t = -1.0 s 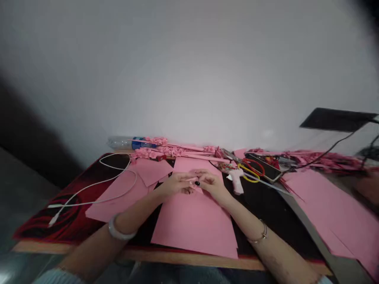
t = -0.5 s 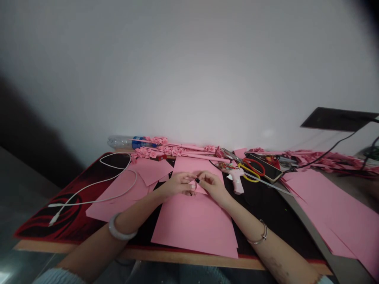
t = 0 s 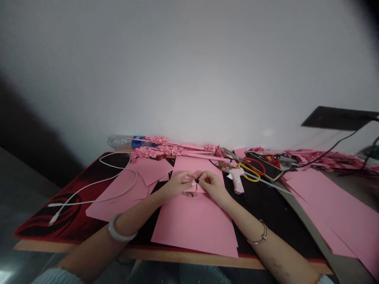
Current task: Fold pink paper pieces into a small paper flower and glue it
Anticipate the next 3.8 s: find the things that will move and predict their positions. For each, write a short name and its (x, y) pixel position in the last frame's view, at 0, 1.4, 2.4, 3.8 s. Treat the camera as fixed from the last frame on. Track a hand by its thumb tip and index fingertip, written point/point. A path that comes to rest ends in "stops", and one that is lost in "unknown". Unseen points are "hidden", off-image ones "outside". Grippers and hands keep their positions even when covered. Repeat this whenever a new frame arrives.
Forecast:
left hand: (197, 184)/(196, 180) (197, 185)/(194, 177) (194, 178)/(192, 183) (194, 176)/(193, 176)
right hand: (198, 179)/(201, 182) (195, 180)/(200, 184) (195, 183)/(199, 190) (201, 177)/(200, 165)

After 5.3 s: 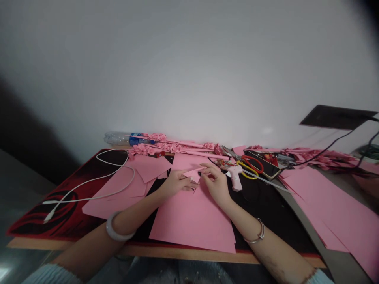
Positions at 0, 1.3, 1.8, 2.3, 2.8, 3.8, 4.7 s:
left hand: (196, 178)/(197, 173) (194, 175)/(195, 173) (195, 176)/(196, 172) (196, 178)/(197, 173) (197, 180)/(198, 173) (198, 184)/(199, 179) (199, 186)/(195, 176)
right hand: (204, 173)/(202, 176) (200, 178)/(191, 174) (202, 176)/(204, 159) (198, 177)/(198, 176) (198, 177)/(198, 178) (196, 177)/(196, 182) (196, 177)/(201, 187)

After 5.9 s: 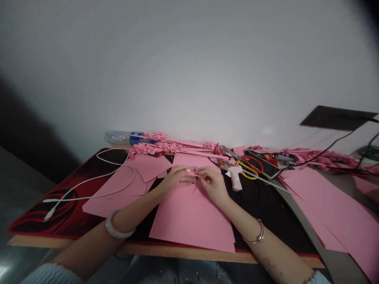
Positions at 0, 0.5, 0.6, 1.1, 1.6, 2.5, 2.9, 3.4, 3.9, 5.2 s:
small folded pink paper: (192, 173) (191, 172) (191, 172) (190, 175) (192, 180) (193, 181) (194, 180) stops
left hand: (190, 170)/(194, 169) (192, 176)/(192, 166) (192, 177)/(193, 166) (192, 178)/(192, 172) (196, 183)/(195, 177) (196, 184)/(196, 176) (196, 184)/(195, 176) stops
right hand: (201, 177)/(196, 176) (197, 180)/(192, 176) (197, 180)/(192, 177) (196, 180)/(195, 179) (196, 177)/(200, 181) (195, 177)/(202, 181) (195, 177)/(202, 182) (196, 175)/(203, 180) (196, 175)/(202, 180) (197, 175)/(201, 183)

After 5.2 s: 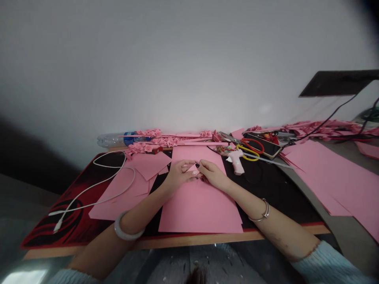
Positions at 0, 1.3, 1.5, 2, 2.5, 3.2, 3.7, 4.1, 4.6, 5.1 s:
left hand: (198, 172)/(196, 164) (200, 175)/(197, 166) (200, 175)/(198, 166) (197, 173)/(195, 164) (197, 172)/(196, 164) (195, 171)/(195, 164) (197, 170)/(193, 163) (197, 170)/(194, 164) (193, 167)/(191, 170) (194, 168)/(192, 166)

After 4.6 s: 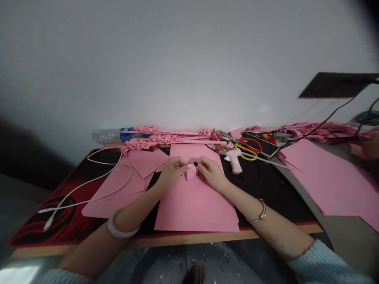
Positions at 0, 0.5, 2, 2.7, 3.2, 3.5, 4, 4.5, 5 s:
left hand: (190, 165)/(188, 168) (192, 166)/(190, 164) (193, 167)/(191, 161) (196, 173)/(193, 169) (195, 170)/(195, 165) (193, 166)/(196, 164) (191, 164)/(193, 165) (190, 164)/(193, 164) (193, 167)/(195, 160)
right hand: (196, 164)/(198, 170) (195, 164)/(202, 174) (196, 164)/(199, 165) (200, 158)/(199, 171) (196, 164)/(197, 171) (200, 163)/(192, 160) (200, 168)/(187, 160) stops

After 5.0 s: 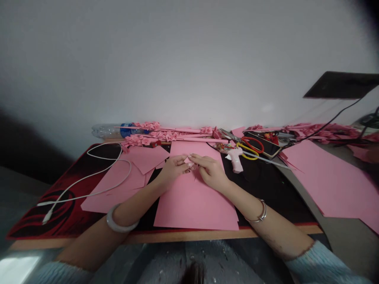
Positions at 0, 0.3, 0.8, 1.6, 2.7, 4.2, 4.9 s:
small folded pink paper: (189, 162) (191, 161) (193, 166) (195, 169) (193, 164) stops
left hand: (194, 164)/(196, 158) (195, 165)/(197, 159) (197, 169)/(196, 159) (198, 173)/(199, 161) (192, 164)/(190, 158) stops
right hand: (202, 167)/(188, 157) (203, 159)/(199, 160) (198, 162)/(203, 170) (197, 165)/(203, 171) (196, 163)/(200, 172) (198, 163)/(191, 161) (202, 164)/(194, 158)

